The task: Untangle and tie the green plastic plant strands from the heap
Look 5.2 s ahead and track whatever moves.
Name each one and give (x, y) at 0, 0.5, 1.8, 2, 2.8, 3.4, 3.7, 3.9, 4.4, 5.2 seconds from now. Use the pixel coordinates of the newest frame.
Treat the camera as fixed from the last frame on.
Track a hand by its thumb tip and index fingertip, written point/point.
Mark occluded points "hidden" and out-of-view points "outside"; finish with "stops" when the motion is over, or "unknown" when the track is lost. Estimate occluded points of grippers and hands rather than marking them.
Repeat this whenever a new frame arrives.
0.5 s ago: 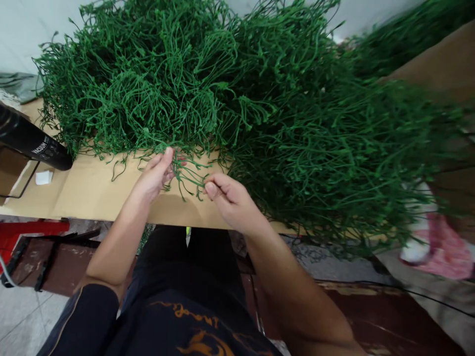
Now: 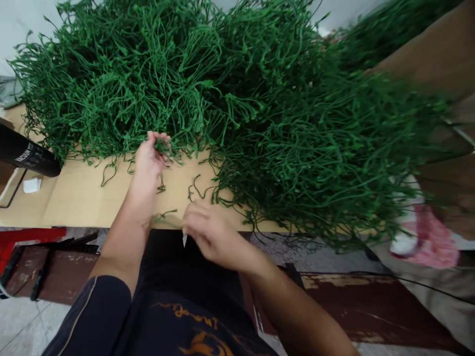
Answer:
tangled bunch of green plastic strands: (162, 151) (180, 152) (174, 155) (157, 156) (183, 156) (157, 152) (179, 154) (181, 151) (187, 152) (189, 160)
curved green plastic strand: hidden hidden hidden hidden (185, 172) (167, 202) hidden hidden hidden hidden
left hand: (154, 129)/(165, 132) (173, 131)/(187, 135) (167, 128)/(175, 139) (156, 127)/(163, 138) (177, 133)/(190, 140) (154, 125)/(162, 138) (170, 133)/(185, 135) (173, 131)/(189, 131) (175, 129)/(193, 133) (192, 138)/(203, 150)

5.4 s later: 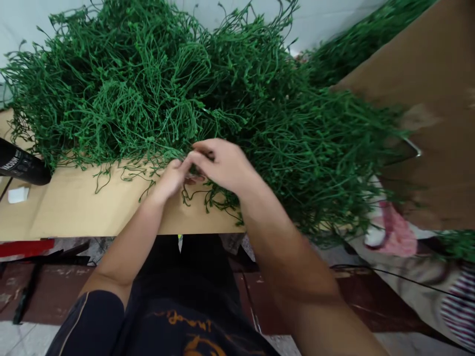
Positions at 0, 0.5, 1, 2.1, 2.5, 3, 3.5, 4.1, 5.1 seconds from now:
tangled bunch of green plastic strands: (189, 170) (193, 161) (175, 162) (182, 157) (185, 155) (179, 165) (160, 170) (156, 193) (185, 141)
left hand: (195, 155)/(205, 164) (197, 165)/(205, 180) (172, 167)/(175, 186) unknown
right hand: (195, 155)/(195, 153) (193, 140)/(194, 143) (174, 152)/(184, 152) unknown

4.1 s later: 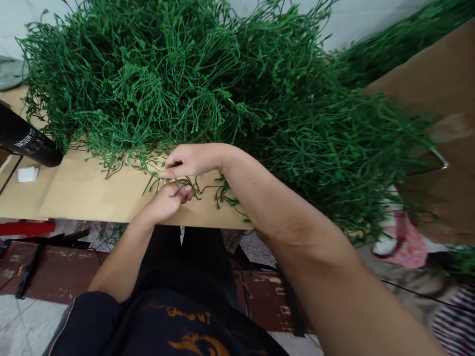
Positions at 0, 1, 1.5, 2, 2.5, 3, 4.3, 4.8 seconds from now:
tangled bunch of green plastic strands: (169, 181) (202, 131) (180, 146) (183, 153) (204, 160) (213, 166) (202, 146) (206, 145)
left hand: (194, 184)/(183, 199) (202, 204)/(194, 211) (179, 155)/(182, 167) (191, 164)/(187, 171) (234, 147)/(232, 162) (206, 154)/(204, 167) (186, 134)/(189, 147) (193, 127)/(191, 137)
right hand: (161, 183)/(176, 180) (191, 105)/(201, 119) (177, 117)/(186, 133) (189, 116)/(195, 134) (194, 141)/(190, 147) (222, 153)/(214, 160) (229, 108)/(227, 133) (231, 119)/(234, 140)

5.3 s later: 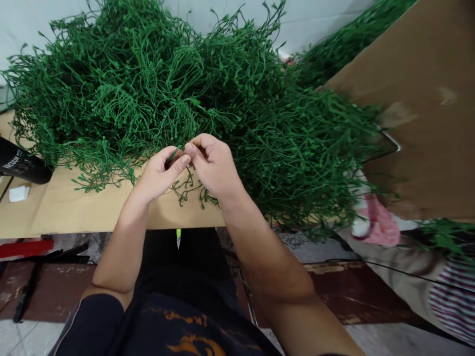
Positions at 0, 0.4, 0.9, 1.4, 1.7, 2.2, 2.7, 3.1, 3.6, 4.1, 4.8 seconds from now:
tangled bunch of green plastic strands: (180, 160) (181, 165) (193, 168) (182, 153) (195, 162) hidden hidden hidden hidden hidden hidden
tangled bunch of green plastic sprigs: hidden hidden hidden hidden hidden hidden hidden (131, 166) (131, 166) (158, 162) (192, 146)
green plastic strand with buds: hidden hidden hidden hidden (207, 177) (221, 243) hidden hidden hidden hidden hidden
left hand: (193, 155)/(178, 167) (187, 157)/(181, 167) (196, 164)/(185, 179) (177, 149)/(175, 156) (207, 163)/(194, 178) (218, 208)/(210, 222) (313, 156)/(295, 154) (175, 176)/(182, 177) (122, 193)/(127, 184) (139, 173)/(134, 153) (163, 160)/(155, 130)
right hand: (184, 145)/(187, 155) (183, 142)/(187, 155) (189, 145)/(193, 157) (208, 130)/(209, 145) (198, 142)/(200, 154) (249, 111)/(253, 120) (158, 235)/(154, 233) (144, 247)/(143, 248) (135, 203)/(140, 192) (187, 159)/(191, 166) (204, 176)/(197, 183)

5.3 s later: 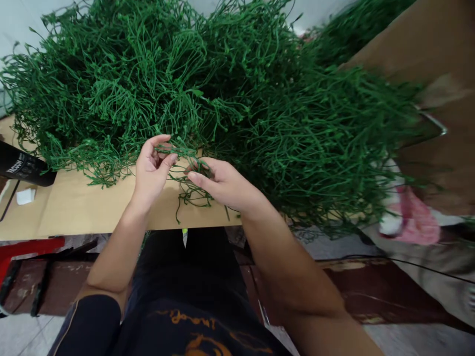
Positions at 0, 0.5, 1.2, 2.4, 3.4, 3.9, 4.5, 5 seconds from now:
tangled bunch of green plastic sprigs: (182, 161) (179, 167) (172, 171) (160, 166) (178, 161) (194, 157) (167, 164) (165, 150)
left hand: (174, 152)/(170, 134) (175, 159)/(171, 139) (160, 164)/(161, 164) (144, 174)/(146, 184) (227, 156)/(231, 147) (171, 130)/(189, 139) (161, 173)/(159, 184) (149, 168)/(149, 190)
right hand: (188, 176)/(189, 178) (191, 169)/(189, 171) (187, 168)/(188, 173) (173, 149)/(180, 159) unknown

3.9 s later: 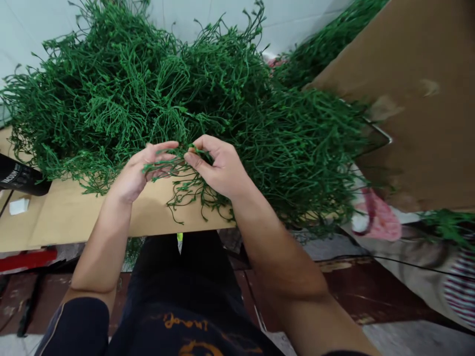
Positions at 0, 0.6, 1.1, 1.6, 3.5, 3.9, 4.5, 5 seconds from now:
tangled bunch of green plastic sprigs: (177, 166) (162, 171) (163, 158) hidden hidden (176, 157) (162, 159) (153, 160)
left hand: (159, 143)/(177, 150) (152, 180)/(151, 191) (140, 176)/(141, 196) (199, 133)/(201, 121) (196, 154)/(203, 137) (167, 165)/(167, 168) (158, 181)/(157, 195) (153, 170)/(159, 185)
right hand: (183, 152)/(194, 159) (166, 150)/(173, 158) (182, 132)/(189, 144) (173, 146)/(177, 152) (174, 141)/(182, 140) (171, 123)/(171, 138) (161, 130)/(159, 139) (149, 156)/(161, 161)

